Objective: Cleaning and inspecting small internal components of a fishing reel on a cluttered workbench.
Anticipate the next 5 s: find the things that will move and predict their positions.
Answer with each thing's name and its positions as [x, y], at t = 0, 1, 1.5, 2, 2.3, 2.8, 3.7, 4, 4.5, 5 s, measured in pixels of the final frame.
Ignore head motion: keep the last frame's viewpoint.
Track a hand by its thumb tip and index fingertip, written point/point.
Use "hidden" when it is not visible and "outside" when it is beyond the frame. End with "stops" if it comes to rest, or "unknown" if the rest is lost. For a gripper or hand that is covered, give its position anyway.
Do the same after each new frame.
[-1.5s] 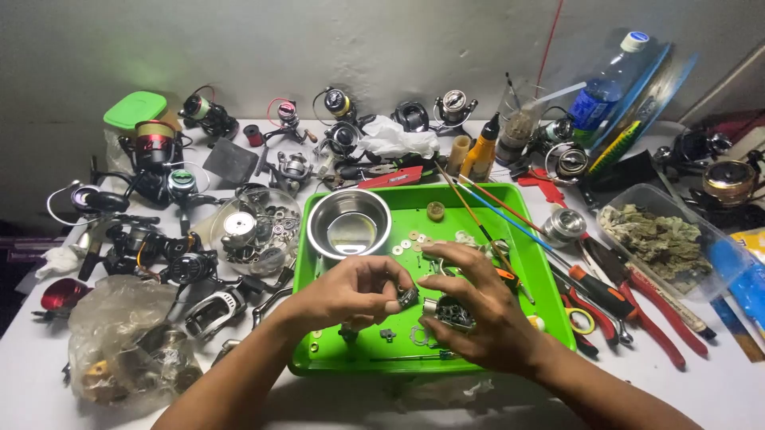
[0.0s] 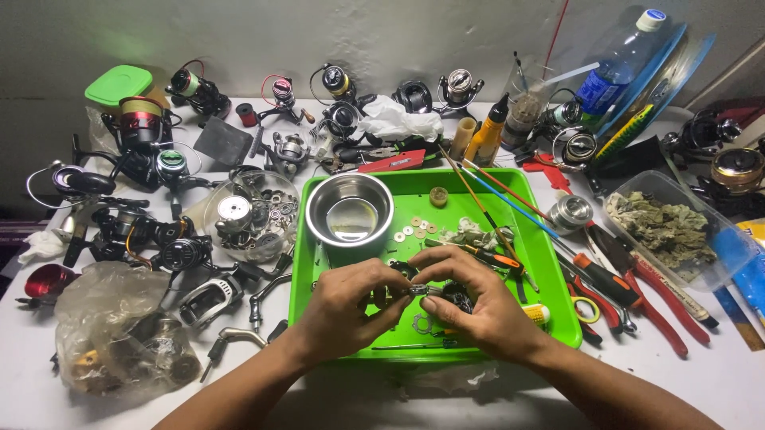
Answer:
small round metal clutch bearing: [418, 289] [418, 297] [421, 304] [422, 303] [424, 305] [421, 301] [420, 298] [421, 299] [425, 302] [427, 304]
left hand: [411, 297]/[406, 290] [419, 312]/[408, 299] [410, 307]/[416, 307] [412, 306]/[406, 292] [418, 316]/[419, 299] [419, 312]/[412, 303] [410, 304]/[412, 302] [411, 306]/[412, 306] [413, 310]/[415, 310] [419, 318]/[420, 299]
right hand: [424, 302]/[414, 288] [432, 306]/[433, 298] [431, 313]/[422, 293] [430, 315]/[423, 295] [429, 310]/[424, 301] [434, 307]/[430, 306] [436, 299]/[426, 308] [437, 301]/[426, 310] [430, 314]/[422, 293] [431, 313]/[424, 302]

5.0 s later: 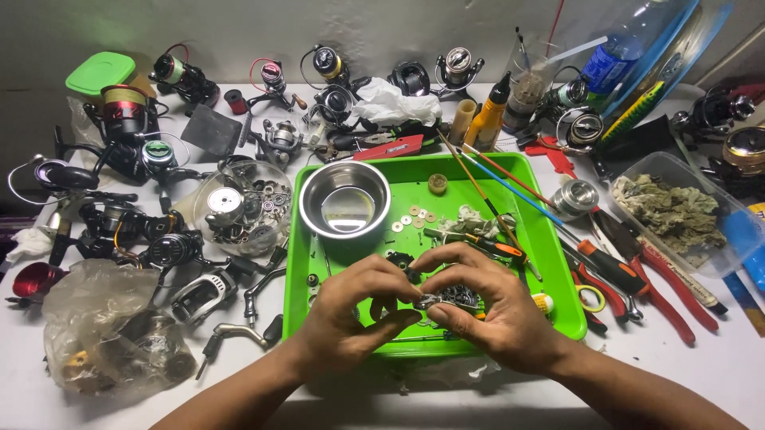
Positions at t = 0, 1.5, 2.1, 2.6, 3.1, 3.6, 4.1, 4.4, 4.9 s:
small round metal clutch bearing: [424, 301] [422, 307] [405, 288] [415, 290] [423, 298] [422, 302] [422, 310] [424, 312] [424, 317]
left hand: [417, 315]/[417, 296] [418, 321]/[415, 304] [398, 293]/[401, 282] [404, 301]/[400, 285] [416, 305]/[413, 292] [419, 310]/[417, 300] [421, 315]/[420, 303] [419, 315]/[418, 306] [420, 323]/[417, 309]
right hand: [429, 311]/[421, 299] [432, 310]/[424, 296] [428, 318]/[415, 289] [432, 305]/[431, 274] [435, 301]/[432, 300] [434, 304]/[430, 304] [437, 313]/[432, 312] stops

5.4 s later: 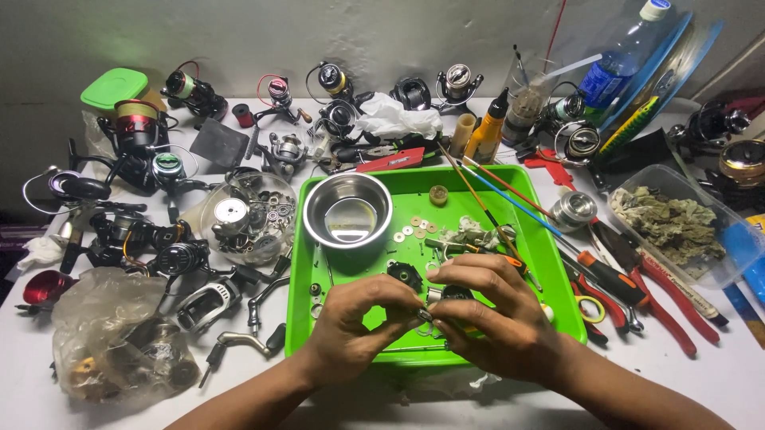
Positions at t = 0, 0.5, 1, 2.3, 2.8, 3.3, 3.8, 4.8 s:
left hand: [420, 320]/[420, 308] [418, 318]/[423, 296] [416, 323]/[407, 280] [420, 311]/[417, 316] [418, 319]/[422, 315] [421, 324]/[428, 303] [425, 324]/[422, 310] [429, 326]/[426, 310]
right hand: [436, 315]/[437, 309] [437, 312]/[433, 303] [431, 330]/[423, 293] [431, 325]/[427, 297] [436, 326]/[425, 304] [438, 320]/[443, 308] stops

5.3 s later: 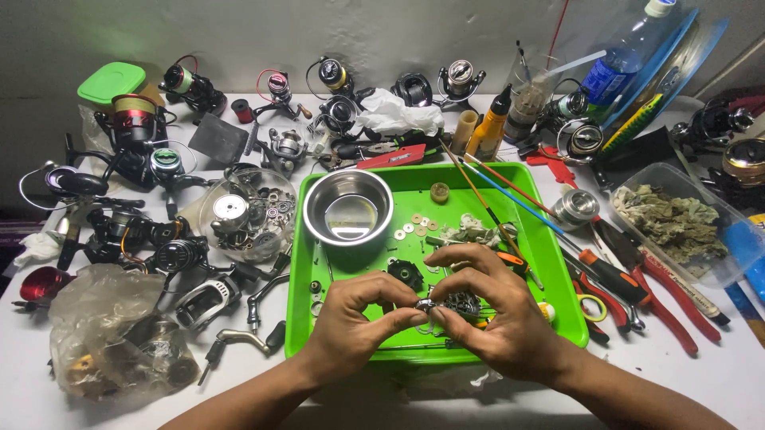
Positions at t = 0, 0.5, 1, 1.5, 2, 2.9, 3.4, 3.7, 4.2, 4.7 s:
small round metal clutch bearing: [426, 306] [444, 272] [388, 238] [355, 218] [334, 228] stops
large crumpled white tissue: [400, 113] [400, 113] [400, 113] [400, 113] [400, 113] [382, 110] [390, 83] [384, 121] [388, 108] [381, 100]
left hand: [424, 318]/[416, 311] [396, 283]/[390, 266] [334, 251]/[334, 245] [338, 255]/[334, 243] [320, 216]/[319, 207] [320, 226]/[317, 218] [306, 228]/[303, 213] [283, 230]/[276, 203] [173, 216]/[166, 191] [295, 229]/[287, 198]
right hand: [435, 309]/[435, 303] [448, 284]/[447, 276] [399, 210]/[401, 206] [363, 212]/[362, 215] [401, 170]/[402, 159] [405, 134]/[385, 106] [400, 94]/[404, 96] [389, 114]/[389, 111] [417, 112]/[400, 82] [502, 213]/[496, 179]

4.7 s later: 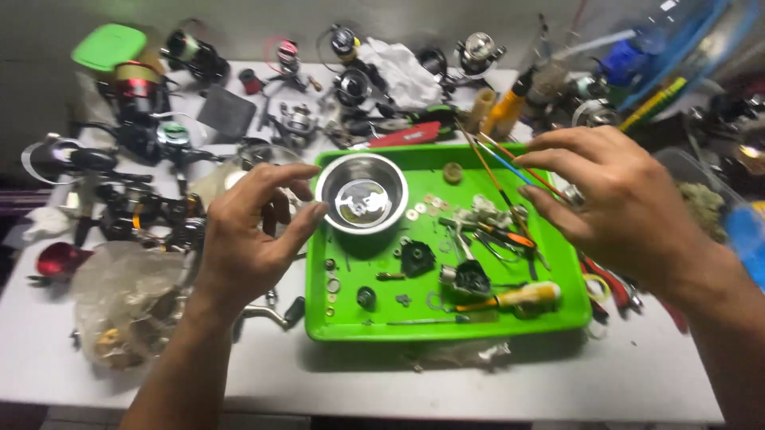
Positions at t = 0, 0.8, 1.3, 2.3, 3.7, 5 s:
small soiled white tissue: [466, 355] [450, 366] [467, 399] [471, 386] [460, 369] [441, 245]
left hand: [323, 208]/[316, 177] [447, 397]/[446, 350] [459, 405]/[447, 400] [344, 184]/[342, 175] [314, 184]/[312, 184] [390, 276]/[383, 271]
right hand: [525, 195]/[521, 162] [475, 371]/[473, 366] [468, 391]/[465, 392] [470, 340]/[460, 329] [481, 387]/[475, 350] [440, 254]/[422, 239]

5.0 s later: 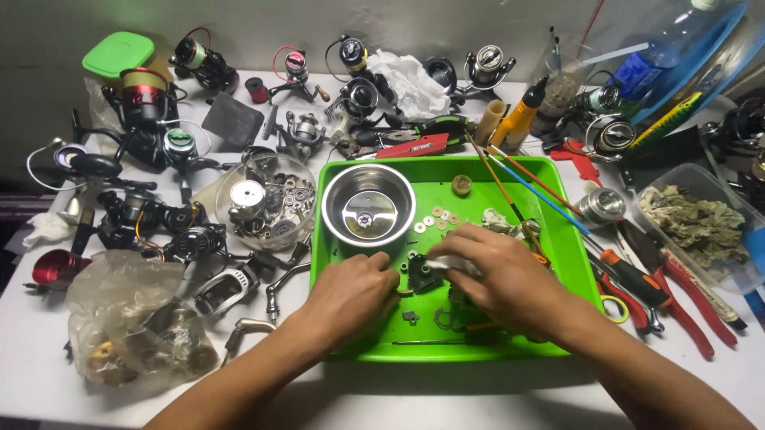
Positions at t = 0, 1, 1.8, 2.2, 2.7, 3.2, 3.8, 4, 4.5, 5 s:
small round metal clutch bearing: [365, 220] [365, 220] [365, 220] [365, 220] [365, 220] [360, 215] hidden hidden hidden [380, 208]
small soiled white tissue: [449, 264] [385, 282] [417, 271] [454, 263] [419, 398] [448, 403] stops
brass pinion gear: [404, 294] [394, 313] stops
left hand: [395, 294]/[388, 290] [340, 250]/[335, 250] [340, 241]/[331, 249] [355, 239]/[344, 245] [358, 249]/[350, 228] [364, 210]/[362, 205] [372, 216]/[360, 203] [373, 219]/[361, 208] [378, 219]/[371, 188] [376, 216]/[372, 202]
right hand: [448, 274]/[430, 257] [396, 277]/[389, 282] [429, 274]/[408, 265] [463, 258]/[455, 243] [417, 394]/[418, 381] [420, 366]/[412, 349] [426, 385]/[426, 353] [425, 384]/[425, 352] [437, 350]/[439, 319] [396, 207]/[400, 198]

